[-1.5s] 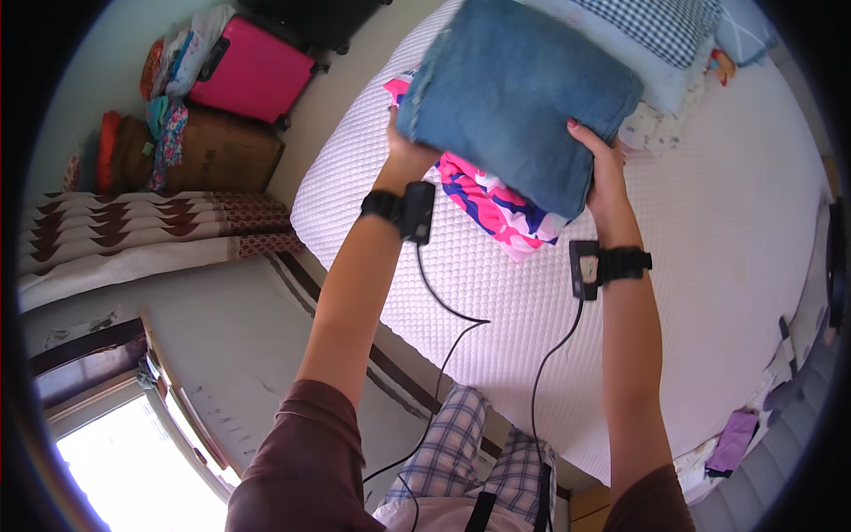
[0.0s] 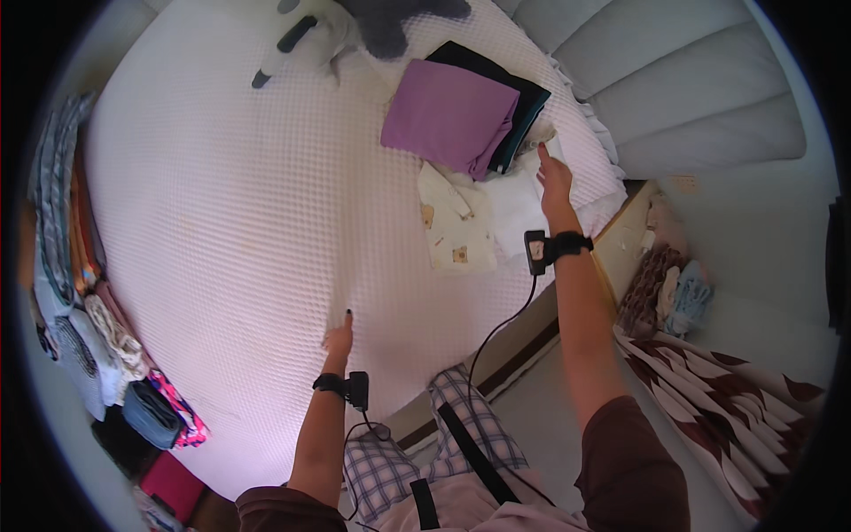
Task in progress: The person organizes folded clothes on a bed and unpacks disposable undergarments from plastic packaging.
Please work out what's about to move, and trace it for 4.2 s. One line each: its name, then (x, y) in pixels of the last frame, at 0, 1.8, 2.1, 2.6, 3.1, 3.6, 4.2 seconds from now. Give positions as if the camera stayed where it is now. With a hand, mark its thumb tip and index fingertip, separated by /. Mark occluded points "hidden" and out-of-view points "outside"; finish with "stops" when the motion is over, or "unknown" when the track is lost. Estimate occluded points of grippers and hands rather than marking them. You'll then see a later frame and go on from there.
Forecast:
folded purple garment: (448, 116) (385, 319) (369, 302) (365, 308) (302, 376) (185, 466) (135, 419)
folded dark garments: (516, 90) (516, 90) (516, 90) (312, 316) (350, 305) (185, 435) (166, 386)
left hand: (349, 310)/(330, 331) (358, 373)/(350, 339) (339, 341)/(336, 328) (354, 344)/(370, 341) (316, 404)/(327, 385) (206, 488)/(202, 474) (168, 436)/(171, 446)
right hand: (537, 147)/(536, 157) (446, 288)/(431, 298) (447, 287)/(429, 293) (404, 315)/(400, 300) (310, 414)/(322, 386) (256, 477)/(248, 454) (298, 422)/(298, 397)

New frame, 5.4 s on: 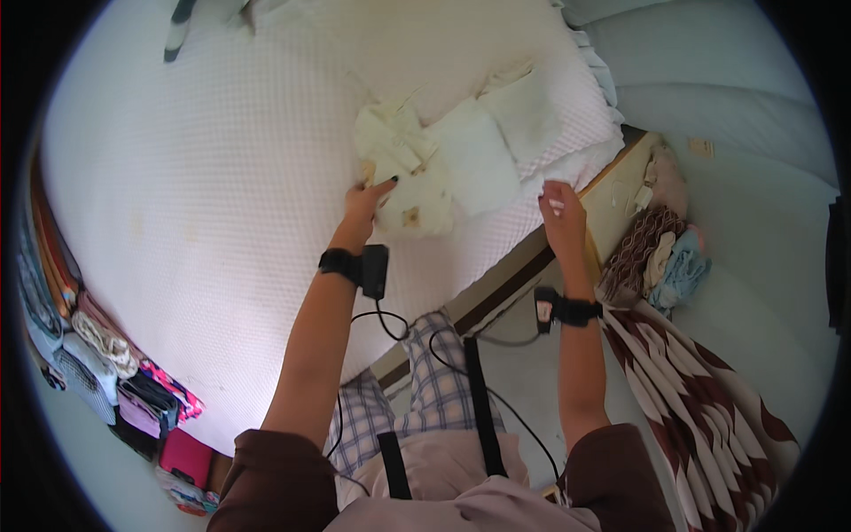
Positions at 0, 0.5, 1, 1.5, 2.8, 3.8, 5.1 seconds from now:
cream bear-print garment: (403, 170) (334, 242) (336, 236) (334, 247) (204, 464) (135, 438) (135, 438)
folded white garment: (523, 114) (516, 121) (517, 173) (452, 168) (337, 500) (201, 522) (157, 461)
folded white garment: (473, 157) (473, 157) (473, 157) (417, 182) (354, 455) (197, 517) (232, 530)
left hand: (391, 181)/(384, 180) (320, 259)/(326, 250) (319, 255)/(333, 249) (319, 266)/(331, 257) (207, 468)/(200, 453) (201, 507)/(186, 498) outside/(227, 523)
right hand: (540, 197)/(548, 182) (513, 132)/(519, 106) (533, 190)/(530, 161) (466, 173)/(470, 144) (391, 489)/(361, 449) (209, 519)/(196, 501) (140, 444)/(140, 439)

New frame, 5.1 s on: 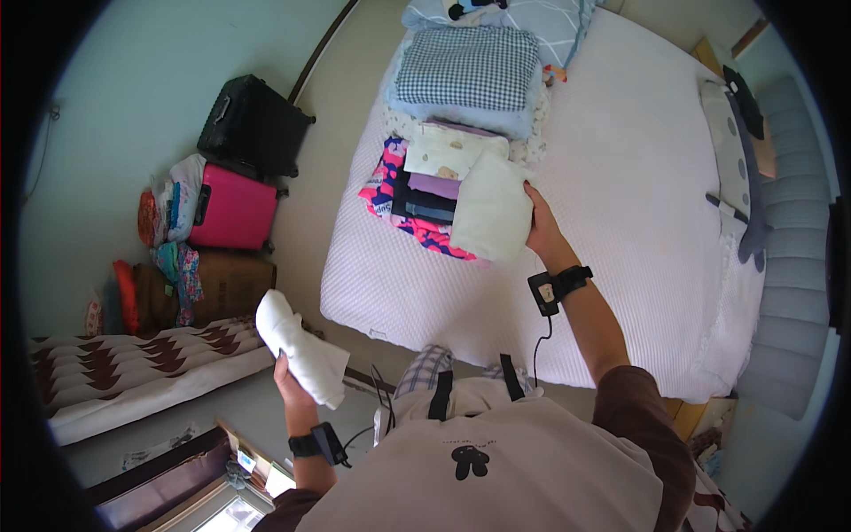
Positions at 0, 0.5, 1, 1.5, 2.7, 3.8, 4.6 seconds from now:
folded white garment: (493, 207) (469, 144) (480, 154) stops
folded white garment: (302, 350) (291, 358) (434, 141) (455, 146) stops
left hand: (281, 351)/(294, 331) (272, 360)/(284, 348) (427, 145)/(423, 144) (457, 143)/(420, 128) (588, 348)/(617, 340) (201, 372)/(207, 377) (167, 248)/(164, 252)
right hand: (521, 182)/(503, 179) (463, 157)/(475, 153) (615, 341)/(605, 338) (594, 495)/(589, 495) (549, 434)/(573, 401) (423, 336)/(424, 338) (288, 203)/(302, 208)

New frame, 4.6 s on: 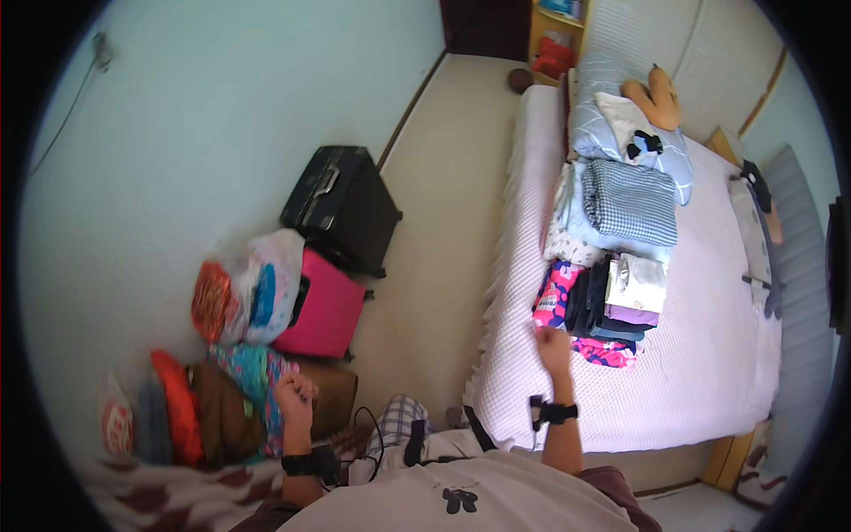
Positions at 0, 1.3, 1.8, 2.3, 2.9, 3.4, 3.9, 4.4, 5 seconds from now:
left hand: (296, 376)/(296, 383) (340, 70)/(339, 76) (470, 13)/(472, 11) (466, 5)/(466, 5) (521, 5)/(516, 8) (539, 10)/(534, 11) (558, 15)/(555, 17) (600, 30)/(596, 33) (643, 50)/(641, 51)
right hand: (530, 333)/(538, 338) (520, 125)/(525, 135) (512, 164)/(513, 167) (584, 63)/(588, 64) (543, 28)/(540, 27) (515, 45)/(512, 42) (539, 43)/(537, 42) (539, 42)/(536, 40) (603, 37)/(602, 34)

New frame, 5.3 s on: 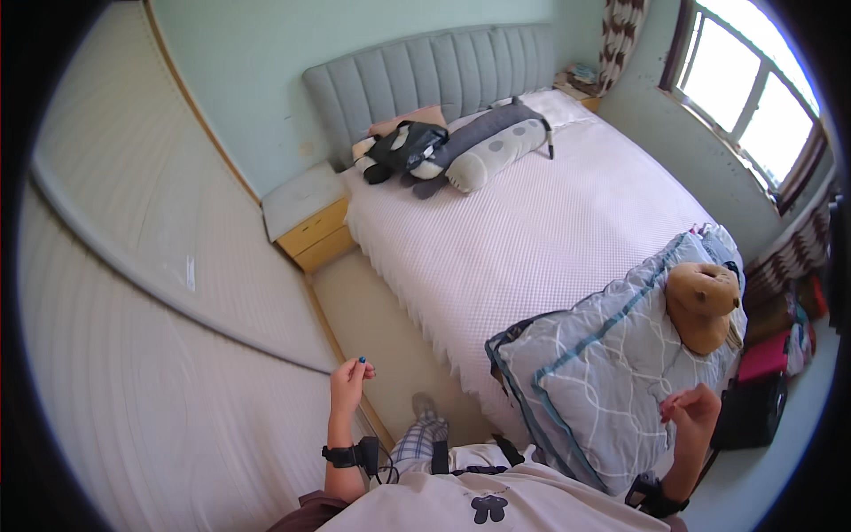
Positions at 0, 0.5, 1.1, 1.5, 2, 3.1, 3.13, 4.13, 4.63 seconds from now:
large black plastic mailer bag: (410, 148) (410, 148) (408, 144) (415, 146) (393, 165) (441, 195) (441, 195) (464, 233) (455, 187)
lilac disposable underwear pack: hidden (356, 106) (397, 131) (406, 131) (384, 160) (449, 193) (449, 193) (470, 235) (456, 185)
left hand: (361, 358)/(367, 365) (289, 280)/(293, 277) (243, 243)/(240, 237) (252, 206)/(251, 203) (294, 170)/(298, 169) (348, 140)/(352, 140) (348, 137)/(351, 137) (428, 256)/(429, 256) (433, 205)/(427, 198)
right hand: (668, 400)/(677, 404) (463, 175)/(473, 178) (407, 165)/(416, 163) (420, 156)/(426, 165) (410, 160)/(425, 154) (328, 375)/(335, 378) (324, 368)/(334, 369) (439, 250)/(442, 246) (440, 209)/(449, 210)

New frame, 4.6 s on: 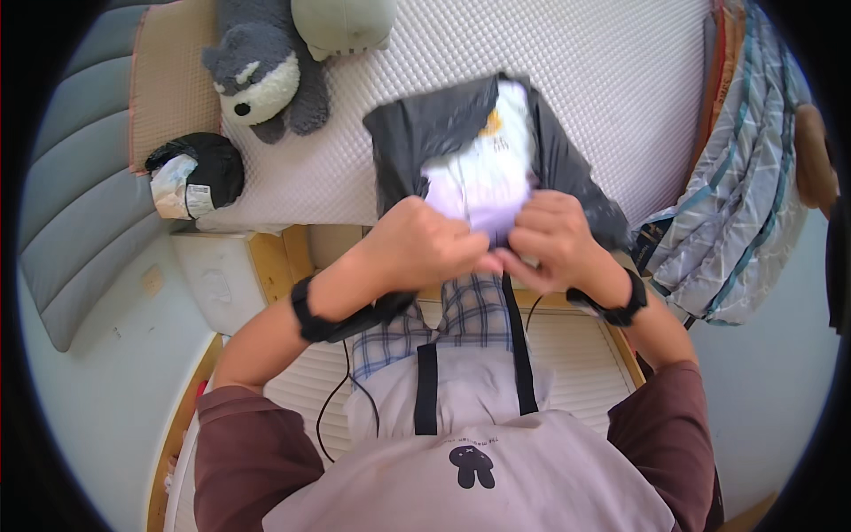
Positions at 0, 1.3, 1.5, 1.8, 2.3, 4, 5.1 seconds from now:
large black plastic mailer bag: (472, 160) (692, 346) (576, 280) (595, 260) (602, 225) (742, 434) (742, 434)
lilac disposable underwear pack: (484, 170) (510, 357) (474, 186) (502, 210) (458, 220) (388, 262) (426, 125)
left hand: (491, 268)/(449, 253) (425, 253)/(432, 150) (424, 189)/(430, 160) (428, 212)/(433, 208) (344, 252)/(344, 251) (369, 309)/(382, 250) (364, 156)/(359, 135)
right hand: (505, 252)/(537, 252) (484, 503)/(546, 521) (457, 315)/(480, 320) (567, 278)/(593, 261) (663, 229)/(659, 230) (744, 285)/(751, 285) (484, 150)/(514, 125)

